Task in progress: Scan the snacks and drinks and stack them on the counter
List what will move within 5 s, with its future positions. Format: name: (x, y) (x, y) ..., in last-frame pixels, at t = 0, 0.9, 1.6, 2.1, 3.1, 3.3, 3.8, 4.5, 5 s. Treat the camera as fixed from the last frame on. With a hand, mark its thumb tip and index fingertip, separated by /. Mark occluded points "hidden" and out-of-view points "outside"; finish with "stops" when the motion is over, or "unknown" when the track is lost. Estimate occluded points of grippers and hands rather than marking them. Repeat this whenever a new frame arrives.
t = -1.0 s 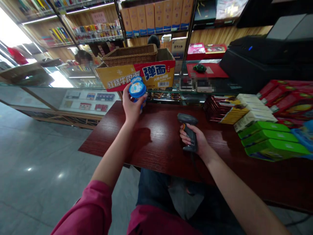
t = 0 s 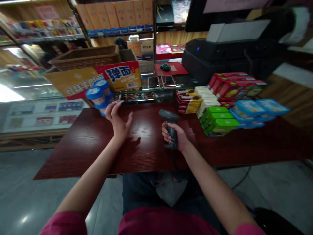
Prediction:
dark gray barcode scanner: (171, 128) (309, 178) (249, 149) (164, 128) (162, 129) (161, 128) (160, 128) (172, 134) (265, 169)
rectangular blue-lidded snack tub: (271, 108) (271, 107) (204, 100) (136, 116) (133, 116) (128, 115) (104, 126) (106, 123) (106, 123)
left hand: (132, 114)/(121, 103) (270, 117)/(274, 103) (208, 103)/(202, 83) (134, 116)/(133, 109) (136, 118)/(131, 113) (131, 119)/(126, 112) (107, 133)/(102, 122) (124, 139)/(120, 124) (232, 137)/(247, 122)
right hand: (168, 125)/(165, 126) (306, 173)/(293, 168) (244, 143)/(237, 141) (160, 123)/(159, 126) (158, 124)/(156, 128) (158, 125)/(156, 128) (156, 124)/(154, 127) (168, 131)/(167, 133) (262, 164)/(253, 162)

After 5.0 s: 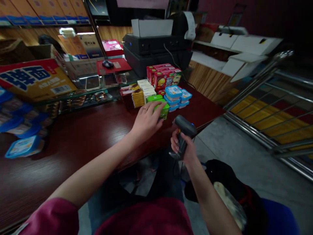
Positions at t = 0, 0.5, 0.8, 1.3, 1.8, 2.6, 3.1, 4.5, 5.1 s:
dark gray barcode scanner: (182, 136) (201, 139) (179, 137) (112, 136) (109, 138) (110, 140) (111, 139) (188, 126) (156, 131)
rectangular blue-lidded snack tub: (173, 92) (175, 90) (142, 92) (82, 129) (83, 130) (2, 148) (7, 145) hidden (10, 145)
rectangular blue-lidded snack tub: (173, 101) (173, 101) (173, 101) (173, 101) (173, 101) hidden hidden (177, 101) (124, 107)
left hand: (162, 119)/(166, 104) (178, 93)/(172, 82) (139, 89)/(142, 90) (77, 126)/(85, 126) (77, 129)/(86, 125) (22, 145)/outside (32, 141)/outside (182, 103)/(176, 91) (128, 111)/(129, 99)
right hand: (180, 134)/(177, 134) (198, 135)/(194, 135) (175, 135)/(172, 135) (108, 133)/(108, 137) (103, 136)/(106, 141) (104, 138)/(104, 141) (105, 137)/(106, 139) (187, 118)/(185, 121) (153, 128)/(151, 129)

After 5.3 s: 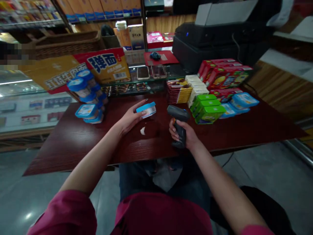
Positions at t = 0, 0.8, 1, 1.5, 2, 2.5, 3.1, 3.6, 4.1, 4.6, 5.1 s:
dark gray barcode scanner: (179, 125) (150, 126) (151, 126) (152, 127) (152, 125) (193, 133) (255, 146) (270, 154) (188, 132) (161, 129) (162, 130)
rectangular blue-lidded snack tub: (146, 110) (129, 113) (121, 111) (79, 107) stops
rectangular blue-lidded snack tub: (227, 111) (227, 111) (227, 111) (227, 111) (227, 111) (227, 111) (230, 112) (249, 116) (154, 112) (137, 115) (123, 126)
left hand: (148, 112)/(148, 101) (127, 114)/(128, 106) (122, 116)/(117, 107) (86, 109)/(70, 108) (92, 107)/(68, 106) (171, 126)/(174, 118) (240, 115)/(234, 107) (247, 116)/(250, 104) (153, 113)/(157, 102) (135, 115)/(137, 105) (128, 132)/(118, 119)
right hand: (177, 121)/(173, 124) (146, 122)/(145, 128) (147, 122)/(145, 127) (147, 122)/(145, 127) (148, 122)/(146, 126) (192, 134)/(185, 133) (255, 140)/(246, 139) (270, 150)/(258, 146) (184, 129)/(180, 130) (158, 126)/(156, 129) (157, 127)/(156, 131)

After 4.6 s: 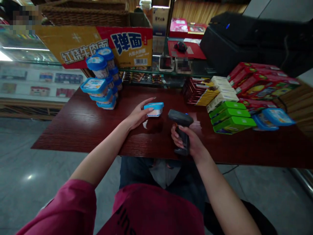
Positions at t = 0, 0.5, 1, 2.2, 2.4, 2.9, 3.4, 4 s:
dark gray barcode scanner: (181, 131) (182, 133) (180, 134) (249, 154) (291, 165) (294, 165) (287, 167) (291, 166)
rectangular blue-lidded snack tub: (154, 110) (137, 118) (103, 114) stops
rectangular blue-lidded snack tub: (277, 117) (277, 117) (277, 117) (277, 117) (277, 117) (283, 120) (286, 121) outside
left hand: (155, 109)/(156, 98) (141, 126)/(133, 109) (110, 117)/(93, 111) (217, 125)/(226, 112) (277, 132)/(292, 116) (280, 126)/(294, 120) (279, 127)/(293, 124) (302, 120)/outside
right hand: (178, 127)/(175, 129) (178, 128)/(174, 131) (175, 130)/(174, 131) (245, 149)/(236, 145) (289, 159)/(277, 156) (299, 157)/(287, 157) stops

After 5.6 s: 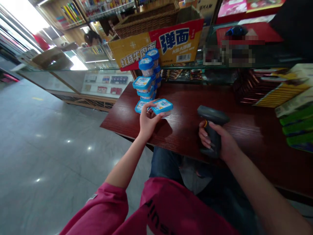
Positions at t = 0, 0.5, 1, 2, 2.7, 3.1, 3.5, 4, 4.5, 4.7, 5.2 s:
dark gray barcode scanner: (212, 129) (211, 130) (289, 159) outside outside (234, 125) (234, 127) (231, 128) (233, 127) (233, 127) (241, 131)
rectangular blue-lidded snack tub: (162, 107) (140, 103) stops
rectangular blue-lidded snack tub: outside outside outside outside (249, 137) (189, 98) (192, 101) (190, 102) (140, 95) (134, 98) (135, 96)
left hand: (164, 111)/(156, 106) (147, 107)/(137, 105) (199, 132)/(201, 120) outside (257, 145)/(254, 130) (188, 98)/(190, 97) (189, 99)/(191, 97) (190, 102)/(191, 98) (148, 105)/(139, 95) (141, 104)/(134, 97) (156, 109)/(142, 96)
right hand: (207, 123)/(202, 126) (206, 124)/(201, 126) (283, 155)/(265, 150) outside outside (232, 116)/(227, 121) (229, 118)/(225, 125) (228, 121)/(223, 126) (227, 120)/(225, 124) (227, 119)/(225, 123) (240, 123)/(234, 127)

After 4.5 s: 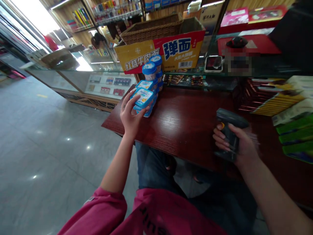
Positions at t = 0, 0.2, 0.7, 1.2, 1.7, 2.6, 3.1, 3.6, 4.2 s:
dark gray barcode scanner: (230, 133) (230, 133) (238, 136) outside outside (268, 149) (236, 138) (241, 139) (239, 142)
green snack box: (300, 151) (300, 151) (300, 151) (300, 151) outside (215, 109) (202, 101) (193, 97) (173, 90)
left hand: (149, 108)/(141, 98) (142, 106)/(136, 100) (157, 112)/(144, 99) (273, 149)/(284, 135) outside (213, 106)/(214, 107) (198, 97)/(201, 102) (189, 95)/(189, 95) (168, 91)/(169, 86)
right hand: (224, 125)/(222, 129) (225, 125)/(223, 129) (237, 129)/(231, 133) outside outside (267, 141)/(253, 142) (233, 132)/(225, 136) stops

